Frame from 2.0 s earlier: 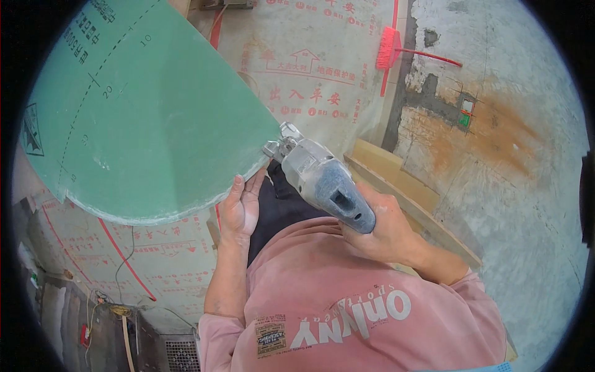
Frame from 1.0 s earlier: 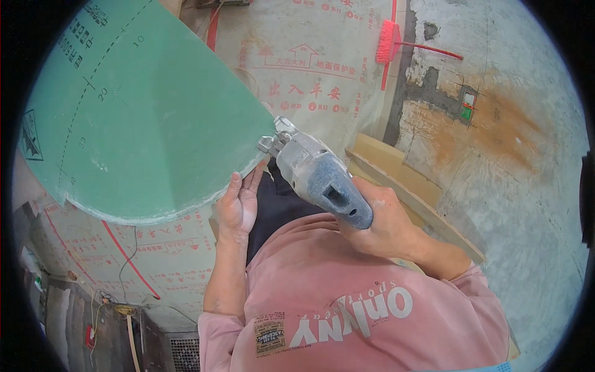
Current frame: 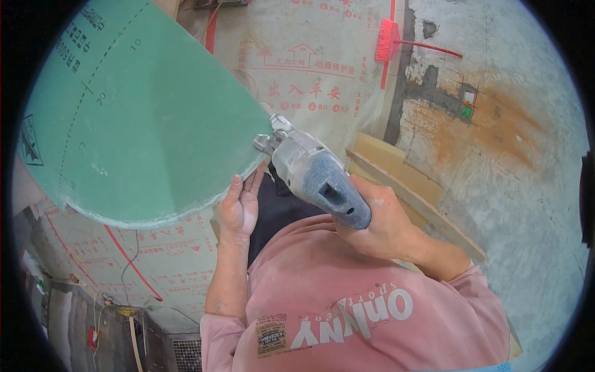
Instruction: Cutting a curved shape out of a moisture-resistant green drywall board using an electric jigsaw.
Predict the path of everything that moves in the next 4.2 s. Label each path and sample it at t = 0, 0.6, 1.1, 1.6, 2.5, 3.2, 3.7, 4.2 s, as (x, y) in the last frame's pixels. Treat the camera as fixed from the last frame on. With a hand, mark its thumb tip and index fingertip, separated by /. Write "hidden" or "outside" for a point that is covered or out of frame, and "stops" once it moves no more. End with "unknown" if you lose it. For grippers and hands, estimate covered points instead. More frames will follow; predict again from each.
blue and gray electric jigsaw: (312, 171) (309, 171) (308, 170) (318, 175) (329, 121) (320, 117) (316, 121) (320, 113)
left hand: (235, 175)/(236, 157) (235, 176)/(236, 157) (236, 176)/(236, 158) (237, 172)/(240, 157) (234, 164)/(230, 156) (234, 163)/(232, 154) stops
right hand: (339, 218)/(338, 199) (335, 222)/(336, 201) (333, 221)/(335, 199) (341, 219)/(338, 199) (391, 123)/(361, 103) (379, 113)/(351, 96) (373, 117)/(353, 102) (380, 110)/(356, 95)

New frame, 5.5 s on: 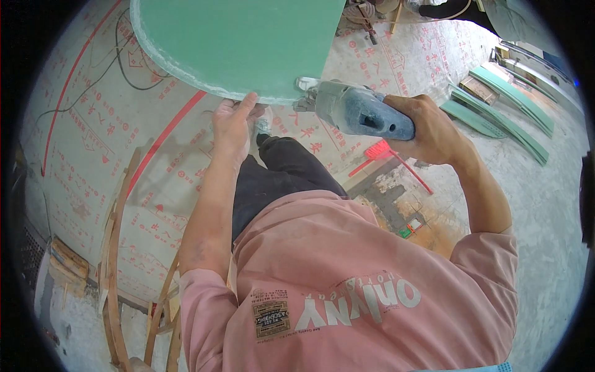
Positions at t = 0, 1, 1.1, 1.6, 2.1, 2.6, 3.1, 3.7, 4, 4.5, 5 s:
blue and gray electric jigsaw: (353, 110) (368, 146) (369, 145) (360, 148) (363, 138) (353, 115) (349, 109) stops
left hand: (253, 93)/(253, 90) (300, 104)/(285, 83) (298, 103)/(283, 83) (244, 106)/(241, 111) (245, 97)/(246, 98) (253, 98)/(256, 99) (256, 100)/(258, 100) stops
right hand: (397, 137)/(385, 118) (386, 182)/(384, 164) (387, 182)/(384, 164) (373, 186)/(370, 166) (384, 179)/(383, 159) (394, 148)/(381, 124) (395, 139)/(382, 116) (396, 139)/(381, 108) (396, 141)/(381, 111) (396, 138)/(382, 114) (395, 136)/(383, 116)

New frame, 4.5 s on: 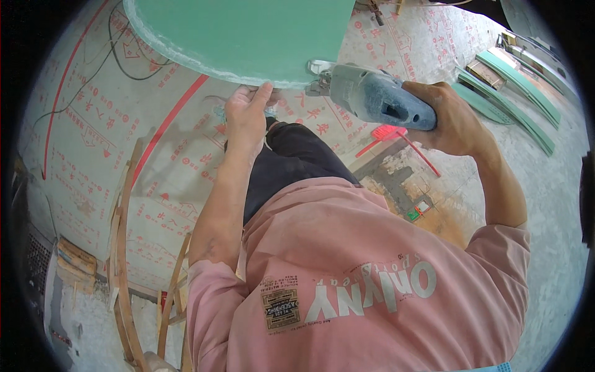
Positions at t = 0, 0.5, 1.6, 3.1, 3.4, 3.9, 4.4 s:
right hand: (416, 127)/(402, 103) (416, 126)/(403, 105) (415, 125)/(406, 107) (413, 129)/(409, 113) (412, 129)/(407, 112) (411, 129)/(405, 111) (408, 128)/(401, 108)

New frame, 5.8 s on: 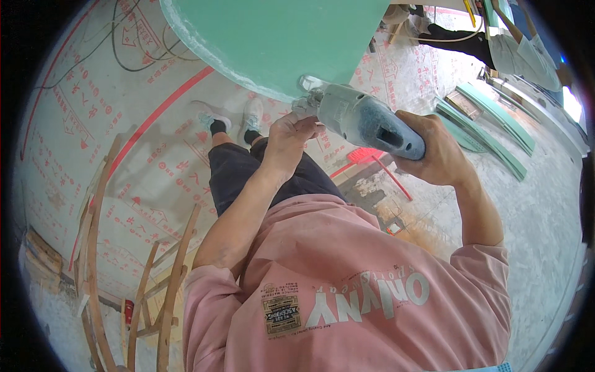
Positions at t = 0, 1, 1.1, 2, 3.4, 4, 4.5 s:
blue and gray electric jigsaw: (357, 119) (353, 117) (352, 117) (346, 116) (351, 117) (348, 116) (344, 116)
left hand: (312, 125)/(319, 119) (320, 124)/(325, 111) (320, 123)/(324, 110) (321, 123)/(323, 106) (327, 124)/(327, 104) (325, 122)/(326, 103) (326, 119)/(327, 104)
right hand: (400, 154)/(395, 135) (395, 156)/(391, 136) (395, 157)/(390, 135) (391, 161)/(385, 136) (396, 158)/(390, 134) (392, 158)/(388, 136) (388, 158)/(385, 135)

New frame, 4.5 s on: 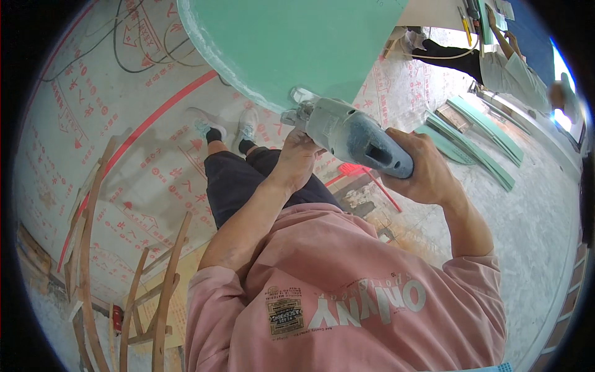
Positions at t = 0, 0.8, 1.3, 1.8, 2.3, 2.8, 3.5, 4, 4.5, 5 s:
blue and gray electric jigsaw: (347, 134) (344, 133) (341, 133) (340, 133) (336, 131) (333, 130) (326, 128) (329, 129) (327, 129) (331, 133)
left hand: (326, 135)/(328, 120) (322, 136)/(325, 125) (321, 136)/(323, 126) (321, 135)/(326, 129) (318, 135)/(322, 125) (315, 135)/(319, 124) (310, 137)/(316, 124) (312, 132)/(318, 123) (308, 129)/(312, 114) (311, 130)/(314, 113)
right hand: (386, 174)/(384, 153) (385, 177)/(381, 154) (383, 180)/(379, 156) (381, 180)/(380, 157) (376, 181)/(375, 155) (373, 179)/(374, 155) (367, 180)/(369, 155) (369, 178)/(371, 157) (368, 179)/(367, 156) (371, 182)/(369, 159)

